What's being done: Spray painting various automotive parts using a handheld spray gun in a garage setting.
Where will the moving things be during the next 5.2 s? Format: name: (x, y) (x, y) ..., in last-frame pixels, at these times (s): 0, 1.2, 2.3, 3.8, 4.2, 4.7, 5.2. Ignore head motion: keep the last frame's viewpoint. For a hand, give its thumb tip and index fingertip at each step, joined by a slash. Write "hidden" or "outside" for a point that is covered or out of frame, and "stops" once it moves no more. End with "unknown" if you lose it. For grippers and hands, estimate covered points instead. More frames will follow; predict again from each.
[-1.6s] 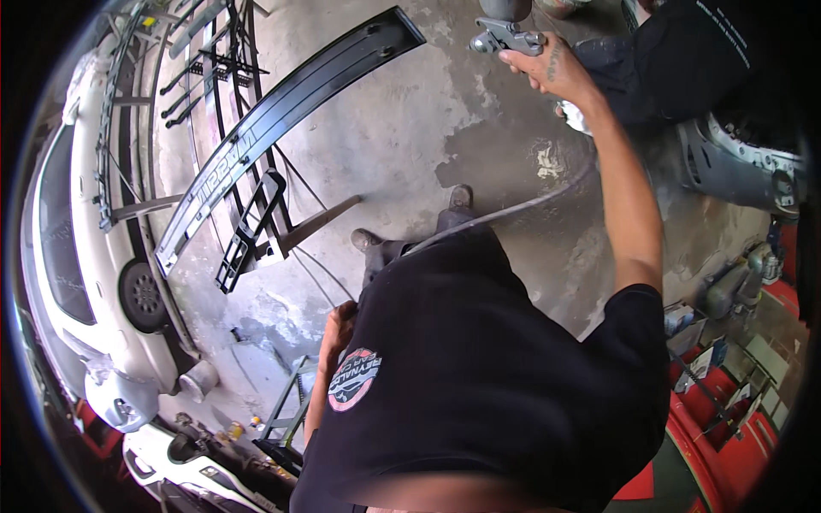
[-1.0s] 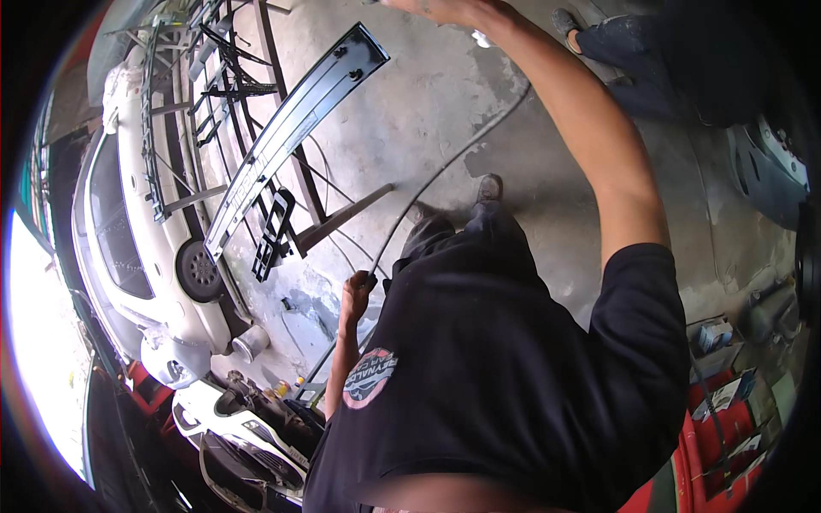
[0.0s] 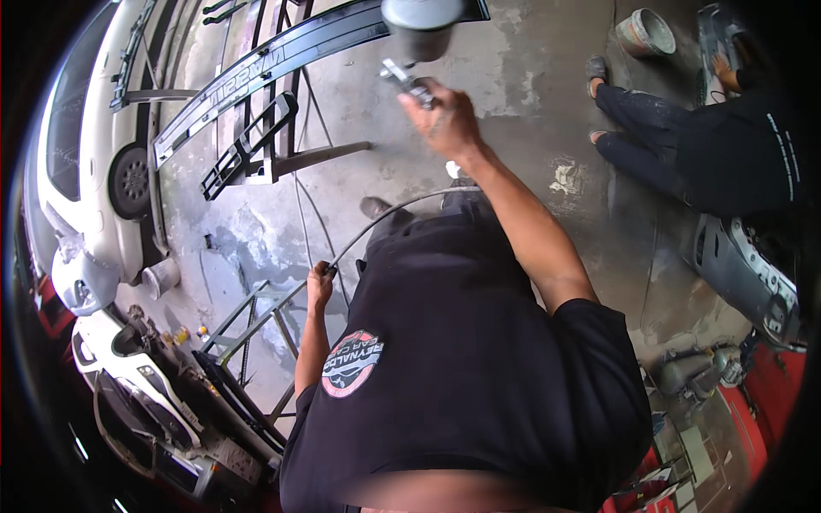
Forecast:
metal paint spray gun: (413, 62) (318, 45) outside (131, 153) (143, 140) (123, 174) (127, 199)
gray air hose: (398, 206) (313, 228) (334, 184) (194, 244) (194, 237) (173, 244) (172, 256)
left hand: (333, 268)/(330, 268) (295, 275)/(295, 275) (276, 248)/(280, 242) (200, 283)/(201, 281) (203, 272)/(203, 269) (182, 263)/(182, 261) (187, 256)/(188, 253)
right hand: (406, 97)/(419, 94) (301, 79)/(323, 79) outside/(456, 2) (134, 169)/(143, 163) (143, 159)/(152, 152) (125, 185)/(130, 177) (131, 210)/(133, 201)

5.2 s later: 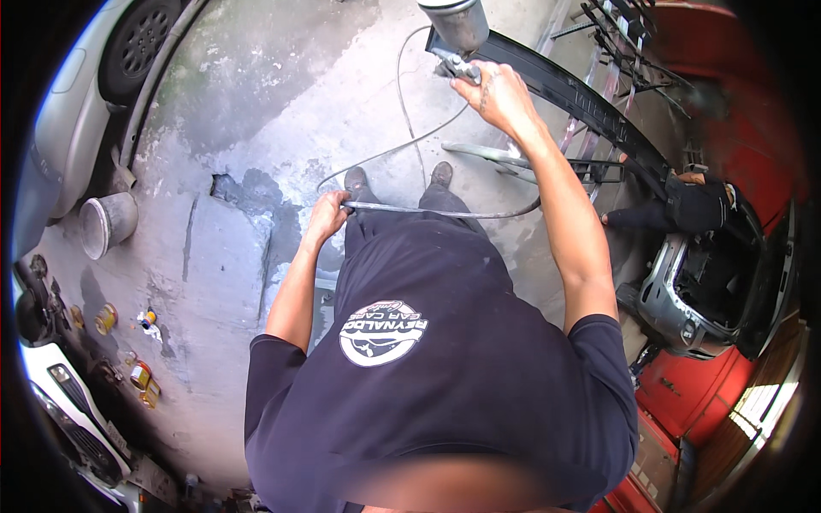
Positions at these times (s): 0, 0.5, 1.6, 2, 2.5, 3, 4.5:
metal paint spray gun: (455, 54) (482, 61) (623, 187) (604, 173) (632, 189) (636, 166) (533, 30)
gray air hose: (443, 214) (428, 216) (479, 225) (493, 229) (512, 233) (507, 221) (383, 77)
left hand: (349, 209)/(346, 203) (335, 212)/(333, 206) (367, 203)/(363, 196) (379, 208)/(376, 203) (395, 212)/(395, 205) (386, 203)/(380, 196) (296, 43)/(300, 40)
right hand: (455, 80)/(468, 73) (470, 86)/(482, 85) (598, 179)/(593, 183) (589, 177)/(581, 181) (615, 189)/(610, 192) (620, 163)/(614, 167) (505, 27)/(509, 44)

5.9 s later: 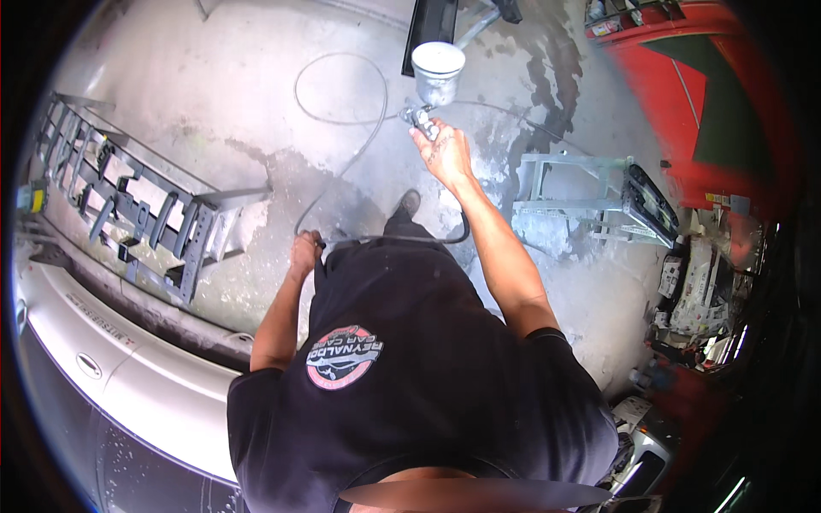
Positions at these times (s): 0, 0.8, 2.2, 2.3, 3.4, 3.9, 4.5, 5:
metal paint spray gun: (427, 103) (492, 51) (526, 85) (514, 86) (472, 71) (487, 76) stops
gray air hose: (404, 237) (444, 204) (479, 160) (523, 175) (424, 116) (449, 126) (461, 128) (461, 134)
left hand: (320, 247)/(318, 241) (345, 232)/(342, 227) (409, 163)/(406, 162) (423, 139)/(425, 141) unknown
right hand: (416, 128)/(433, 122) (481, 73)/(489, 71) (521, 99)/(517, 105) (511, 103)/(508, 107) (475, 101)/(478, 106) (495, 104)/(491, 109) (504, 107)/(498, 107) (519, 105)/(515, 107)

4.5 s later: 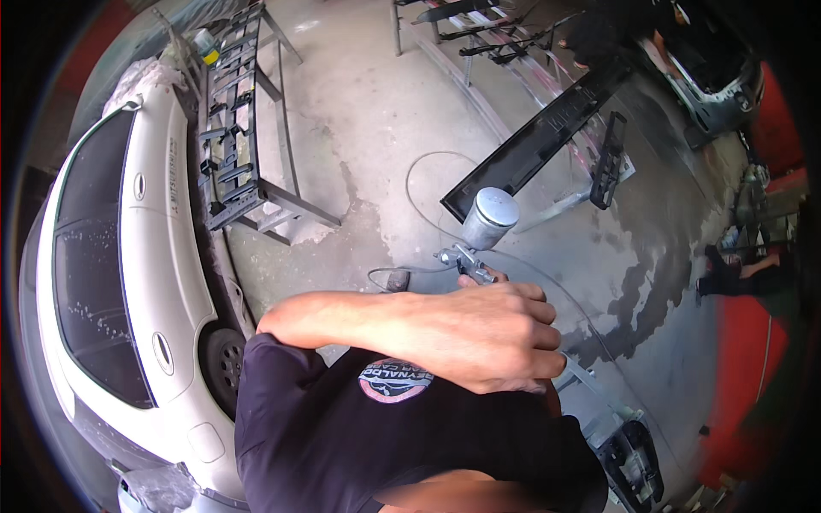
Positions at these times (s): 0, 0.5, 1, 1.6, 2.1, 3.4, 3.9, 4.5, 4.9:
metal paint spray gun: (475, 246) (474, 242) (473, 238) (398, 207) (309, 122) (343, 29) (310, 18) (295, 24) (295, 23)
gray air hose: (413, 269) (409, 274) (406, 279) (347, 286) (306, 243) (320, 71) (284, 69) (280, 63) (287, 54)
left hand: (542, 388)/(538, 366) (635, 380)/(647, 360) (474, 320)/(479, 316) (403, 285)/(405, 277) (287, 240)/(291, 236) (253, 102)/(245, 97) (254, 103)/(254, 100) (255, 100)/(250, 96) (248, 88)/(246, 80)
right hand: (468, 275)/(473, 274) (490, 283)/(494, 284) (465, 272)/(468, 271) (390, 244)/(395, 246) (297, 153)/(306, 158) (336, 41)/(338, 47) (306, 30)/(309, 34) (294, 31)/(297, 35) (295, 30)/(300, 33)

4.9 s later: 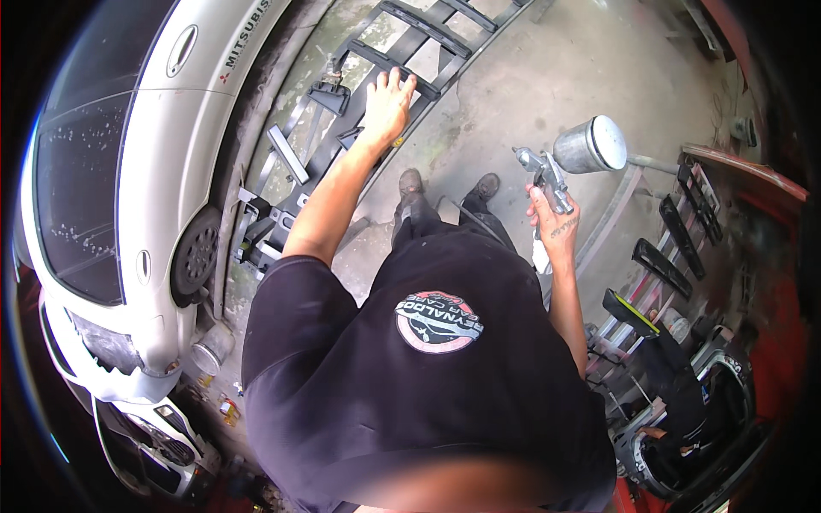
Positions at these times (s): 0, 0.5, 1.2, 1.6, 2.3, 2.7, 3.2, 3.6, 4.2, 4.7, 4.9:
metal paint spray gun: (559, 164) (576, 184) (574, 138) (611, 108) (620, 95) (607, 57) (591, 32) (579, 22) (590, 21) stops
gray air hose: (468, 214) (469, 208) (489, 180) (543, 169) (577, 142) (572, 110) hidden hidden hidden hidden hidden
narrow black trim strip: (391, 69) (395, 64) (403, 55) (395, 43) stops
narrow black trim strip: (426, 28) (426, 28) (426, 28) (426, 28) (426, 35) (427, 26) (425, 23) (426, 20) (433, 2) stops
narrow black trim strip: (468, 13) (468, 13) (468, 13) (468, 13) (468, 13) (468, 13) (468, 13) (468, 13) (447, 6) (441, 13) (442, 12)
left hand: (400, 97)/(411, 77) (407, 77)/(418, 72) (403, 79)/(423, 62) (423, 61)/(415, 49) (419, 39)/(398, 43) (424, 42)/(421, 48) (424, 44)/(420, 48) (426, 44)/(419, 51) (460, 12)/(433, 10) (449, 21)/(426, 24) (448, 23)/(425, 22)
right hand: (534, 189)/(533, 193) (546, 203)/(541, 203) (552, 158)/(547, 160) (595, 130)/(587, 132) (607, 116)/(601, 117) (594, 77)/(588, 80) (580, 49)/(576, 54) (573, 41)/(568, 46) (584, 41)/(580, 44) stops

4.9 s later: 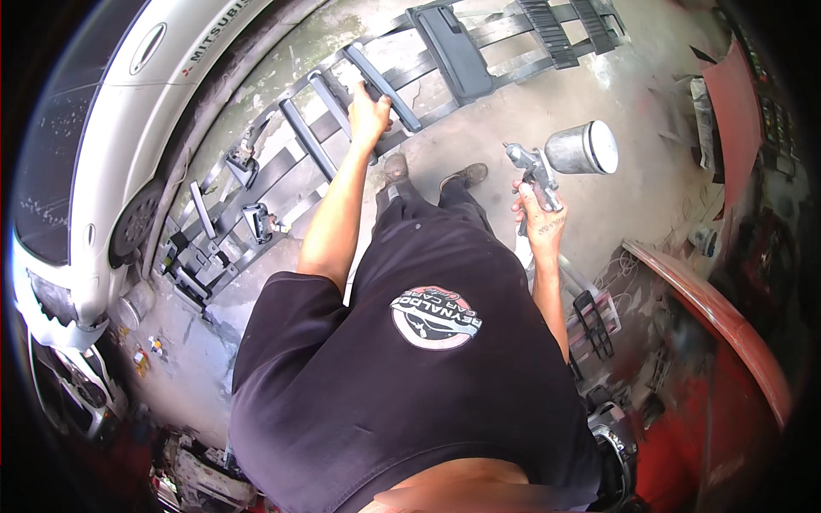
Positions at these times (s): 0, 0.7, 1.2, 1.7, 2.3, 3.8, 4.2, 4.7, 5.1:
metal paint spray gun: (549, 160) (561, 174) (585, 175) (631, 154) (641, 158) (663, 96) (648, 61) (637, 63) (635, 59)
gray air hose: hidden hidden hidden hidden hidden hidden (647, 122) (585, 167) (541, 202)
dark panel with reddish underside: (452, 51) (451, 48) (436, 47) (444, 51) (434, 47) stops
slotted vent grille: (548, 31) (548, 31) (548, 31) (548, 31) (538, 14) (518, 17) (532, 21) (548, 20) (571, 18)
slotted vent grille: (591, 24) (591, 24) (591, 24) (591, 24) (591, 24) (595, 9) (601, 6) stops
left hand: (385, 99)/(365, 86) (443, 68)/(459, 63) (461, 63)/(460, 61) (483, 57)/(501, 53) (538, 30)/(540, 29) (602, 28)/(609, 26) (526, 34)/(513, 15) (525, 44)/(499, 31) (466, 69)/(422, 64)
right hand: (523, 187)/(518, 185) (534, 196)/(532, 195) (561, 186)/(553, 186) (615, 163)/(605, 162) (626, 166)/(618, 165) (654, 102)/(646, 102) (644, 79)/(636, 75) (639, 87)/(630, 84) (634, 84)/(627, 81)

